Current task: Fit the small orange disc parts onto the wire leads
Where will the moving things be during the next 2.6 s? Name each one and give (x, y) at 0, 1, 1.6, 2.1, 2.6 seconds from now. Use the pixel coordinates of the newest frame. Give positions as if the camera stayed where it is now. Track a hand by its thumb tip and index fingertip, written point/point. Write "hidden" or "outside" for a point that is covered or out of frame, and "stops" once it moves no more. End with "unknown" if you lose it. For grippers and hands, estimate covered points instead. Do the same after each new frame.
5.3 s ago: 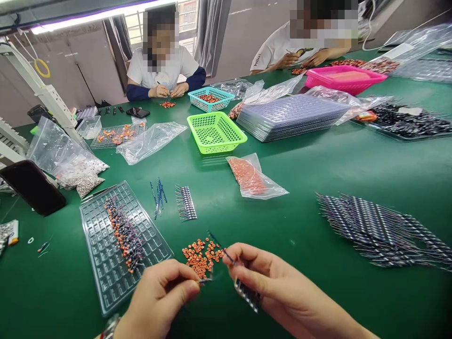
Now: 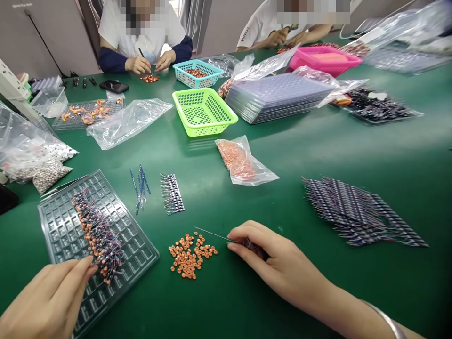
thin blue stick tool: (214, 234) hidden hidden (207, 235) (204, 243)
strip of small circuit boards with wire leads: (253, 248) hidden hidden (240, 247) (239, 256)

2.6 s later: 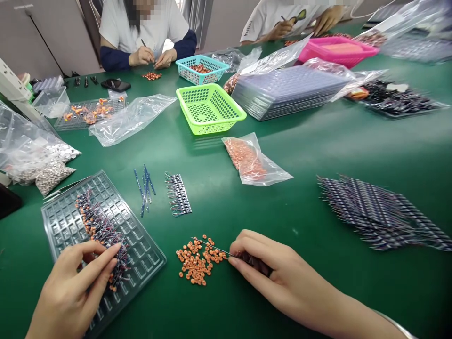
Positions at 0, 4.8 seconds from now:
strip of small circuit boards with wire leads: (253, 262) (246, 271)
right hand: (238, 254)/(240, 271) (229, 259)/(239, 276)

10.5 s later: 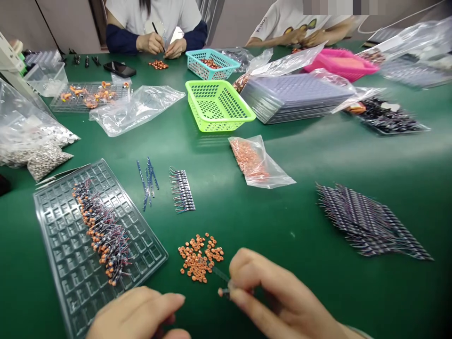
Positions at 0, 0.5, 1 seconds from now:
thin blue stick tool: (221, 275) (221, 255) (222, 240)
strip of small circuit boards with wire leads: (237, 293) (247, 263) (254, 242)

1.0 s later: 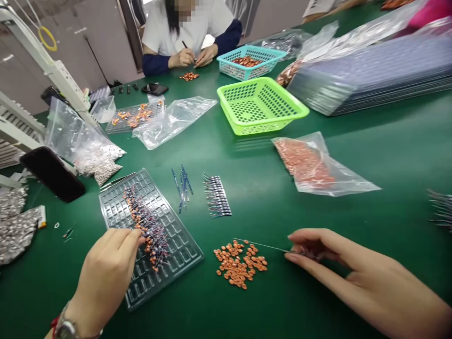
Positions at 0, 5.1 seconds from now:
thin blue stick tool: (264, 246) (237, 232)
strip of small circuit boards with wire leads: (307, 251) (273, 252)
right hand: (290, 254)/(290, 248) (261, 246)/(271, 262)

